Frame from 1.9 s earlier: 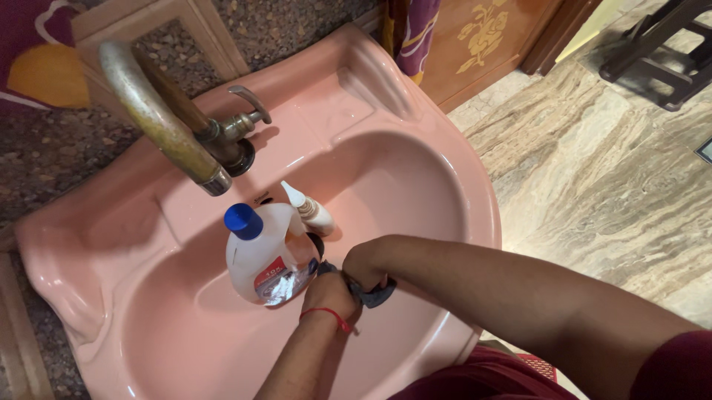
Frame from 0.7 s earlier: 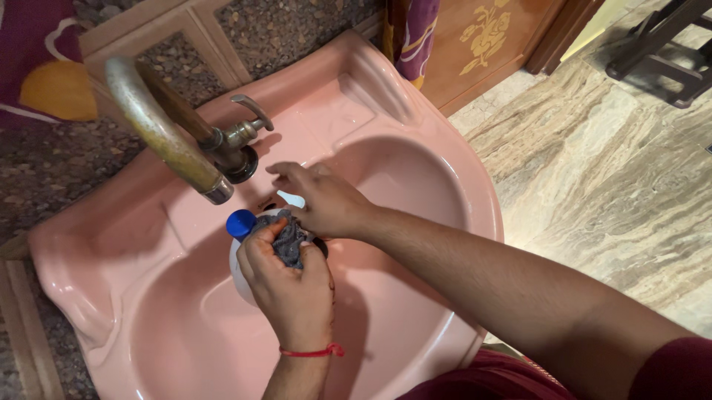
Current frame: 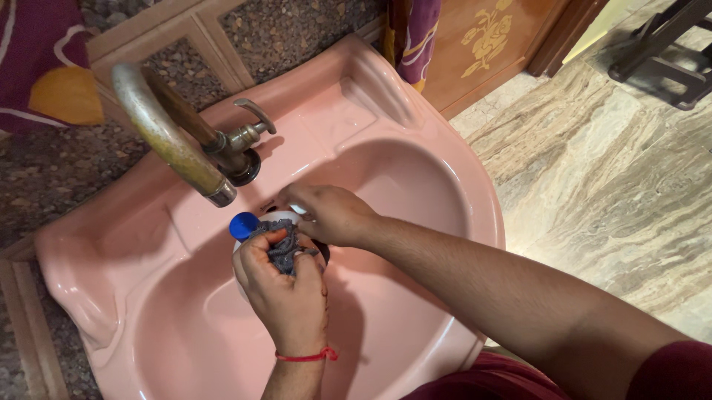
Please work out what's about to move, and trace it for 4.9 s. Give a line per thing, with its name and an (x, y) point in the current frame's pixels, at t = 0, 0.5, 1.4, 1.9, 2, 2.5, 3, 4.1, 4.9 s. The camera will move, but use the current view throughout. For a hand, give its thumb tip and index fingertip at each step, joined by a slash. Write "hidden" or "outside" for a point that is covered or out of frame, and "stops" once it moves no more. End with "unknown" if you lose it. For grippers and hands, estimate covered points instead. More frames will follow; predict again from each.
white pump soap bottle: (307, 217) (318, 210) (328, 79) (341, 51) (341, 54) (334, 55) (318, 70) stops
large bottle with blue cap: (256, 253) (256, 253) (256, 253) (256, 253) (256, 253) (256, 253) (256, 253) (240, 320) (263, 274)
dark grey cloth: (283, 246) (292, 222) (310, 85) (315, 41) (315, 41) (303, 43) (295, 87) (199, 276) (235, 261)
left hand: (299, 255)/(279, 239) (313, 243)/(293, 213) (343, 79)/(307, 51) (342, 37)/(308, 17) (341, 39)/(307, 16) (317, 50)/(289, 35) (310, 102)/(280, 69) (194, 274)/(176, 258) (233, 261)/(221, 243)
right hand: (295, 225)/(283, 202) (302, 195)/(292, 168) (335, 78)/(316, 14) (346, 70)/(327, 35) (339, 70)/(335, 34) (336, 76)/(345, 26) (310, 93)/(302, 46) (225, 276)/(203, 252) (252, 255)/(244, 214)

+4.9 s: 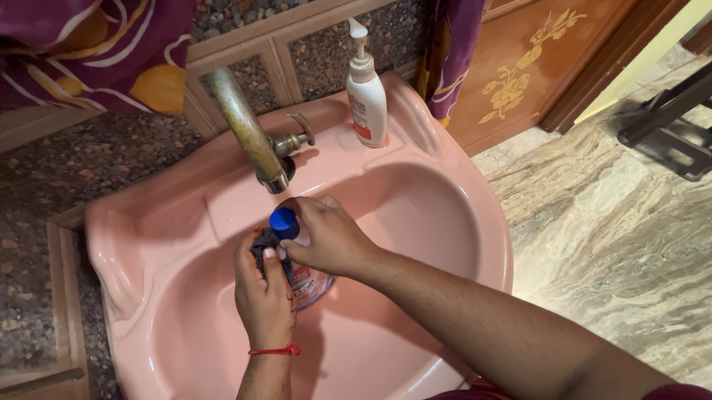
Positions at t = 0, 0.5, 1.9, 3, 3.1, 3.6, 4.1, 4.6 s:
large bottle with blue cap: (303, 261) (297, 258) (192, 246) (123, 163) (124, 159) (115, 167) (116, 174) (118, 176)
dark grey cloth: (270, 252) (260, 266) (96, 264) (10, 162) (10, 154) (39, 187) (73, 207) (128, 248)
left hand: (269, 251)/(259, 235) (260, 263)/(256, 254) (109, 263)/(122, 257) (14, 166)/(38, 160) (14, 161)/(31, 148) (41, 196)/(43, 185) (82, 207)/(67, 205) (130, 254)/(122, 248)
right hand: (287, 248)/(285, 211) (305, 278)/(291, 219) (190, 288)/(172, 200) (104, 187)/(93, 109) (104, 186)/(98, 110) (149, 187)/(111, 120) (155, 193)/(112, 122) (168, 226)/(114, 180)

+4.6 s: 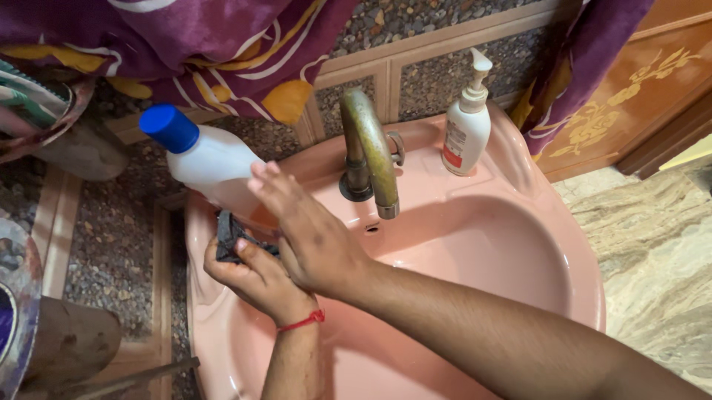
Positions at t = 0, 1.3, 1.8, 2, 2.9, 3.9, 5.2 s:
dark grey cloth: (236, 238) (356, 287) (386, 326) (389, 332) (413, 320) (421, 300) (437, 270)
left hand: (239, 243)/(229, 236) (353, 297)/(348, 283) (365, 347)/(363, 336) (367, 352)/(366, 335) (394, 354)/(387, 319) (417, 327)/(402, 301) (456, 320)/(444, 287)
right hand: (282, 225)/(258, 179) (362, 294)/(363, 292) (387, 330)/(386, 323) (393, 338)/(386, 326) (410, 329)/(404, 320) (429, 313)/(426, 308) (450, 298)/(442, 276)

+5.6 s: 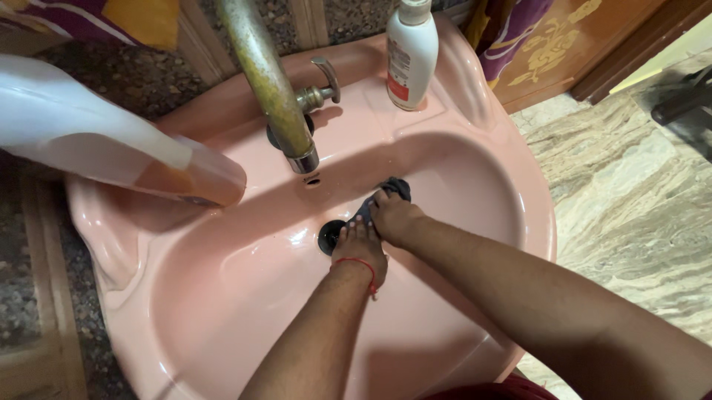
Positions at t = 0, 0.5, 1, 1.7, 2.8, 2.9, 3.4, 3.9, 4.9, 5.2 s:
dark grey cloth: (379, 202) (383, 194) (374, 192) (380, 193) (378, 171) (374, 165) (362, 171) (353, 158) (311, 183) (319, 195)
left hand: (386, 253)/(371, 219) (383, 242)/(378, 209) (368, 246)/(366, 210) (362, 222)/(359, 217) (367, 177)/(362, 173) (360, 173)/(356, 171) (340, 179)/(338, 174) (327, 181)/(317, 171) (283, 191)/(282, 193) (300, 199)/(297, 195)
right hand: (377, 224)/(378, 211) (387, 220)/(386, 211) (370, 203)/(372, 195) (386, 218)/(384, 203) (384, 186)/(383, 180) (380, 184)/(377, 168) (366, 190)/(361, 181) (349, 182)/(343, 171) (322, 200)/(318, 188) (328, 211)/(330, 199)

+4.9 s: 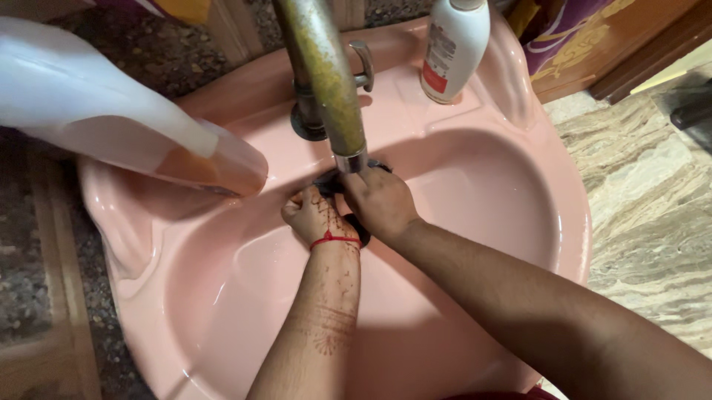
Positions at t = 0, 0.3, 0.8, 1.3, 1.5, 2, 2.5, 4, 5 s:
dark grey cloth: (339, 179) (344, 190) (311, 189) (330, 194) (322, 187) (316, 196) (284, 199) (245, 209) (226, 231)
left hand: (310, 185)/(308, 187) (323, 193)/(320, 189) (299, 198)/(285, 199) (307, 205)/(315, 199) (300, 191)/(303, 185) (301, 203)/(298, 202) (257, 211)/(247, 219) (252, 253)/(238, 236) (228, 253)/(220, 253)
right hand: (350, 197)/(347, 184) (353, 208)/(356, 195) (321, 204)/(324, 190) (342, 202)/(345, 190) (333, 190)/(339, 178) (327, 203)/(327, 196) (294, 216)/(292, 198) (266, 239)/(251, 217) (252, 264)/(223, 240)

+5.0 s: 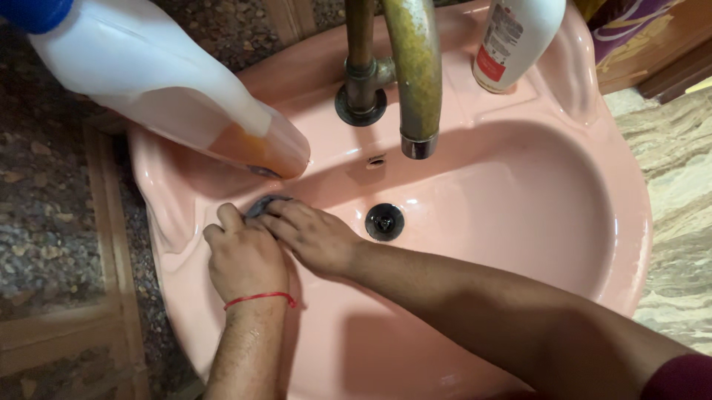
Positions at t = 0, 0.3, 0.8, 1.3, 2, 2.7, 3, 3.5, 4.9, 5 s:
dark grey cloth: (263, 208) (273, 226) (264, 224) (285, 243) (295, 258) (288, 252) (308, 293) (293, 264) (354, 279) (342, 271)
left hand: (262, 230)/(254, 229) (304, 318)/(261, 250) (280, 247)/(262, 230) (308, 324)/(272, 281) (312, 326)/(282, 291) (309, 326)/(273, 278) (307, 337)/(283, 287) (286, 300)/(264, 263) (355, 353)/(339, 294) (345, 347)/(327, 295)
right hand: (285, 243)/(259, 216) (286, 275)/(267, 239) (273, 286)/(259, 233) (288, 284)/(283, 268) (312, 286)/(298, 279) (303, 285)/(283, 274) (311, 312)/(290, 303) (313, 289)/(280, 270) (365, 301)/(354, 289) (355, 293)/(340, 279)

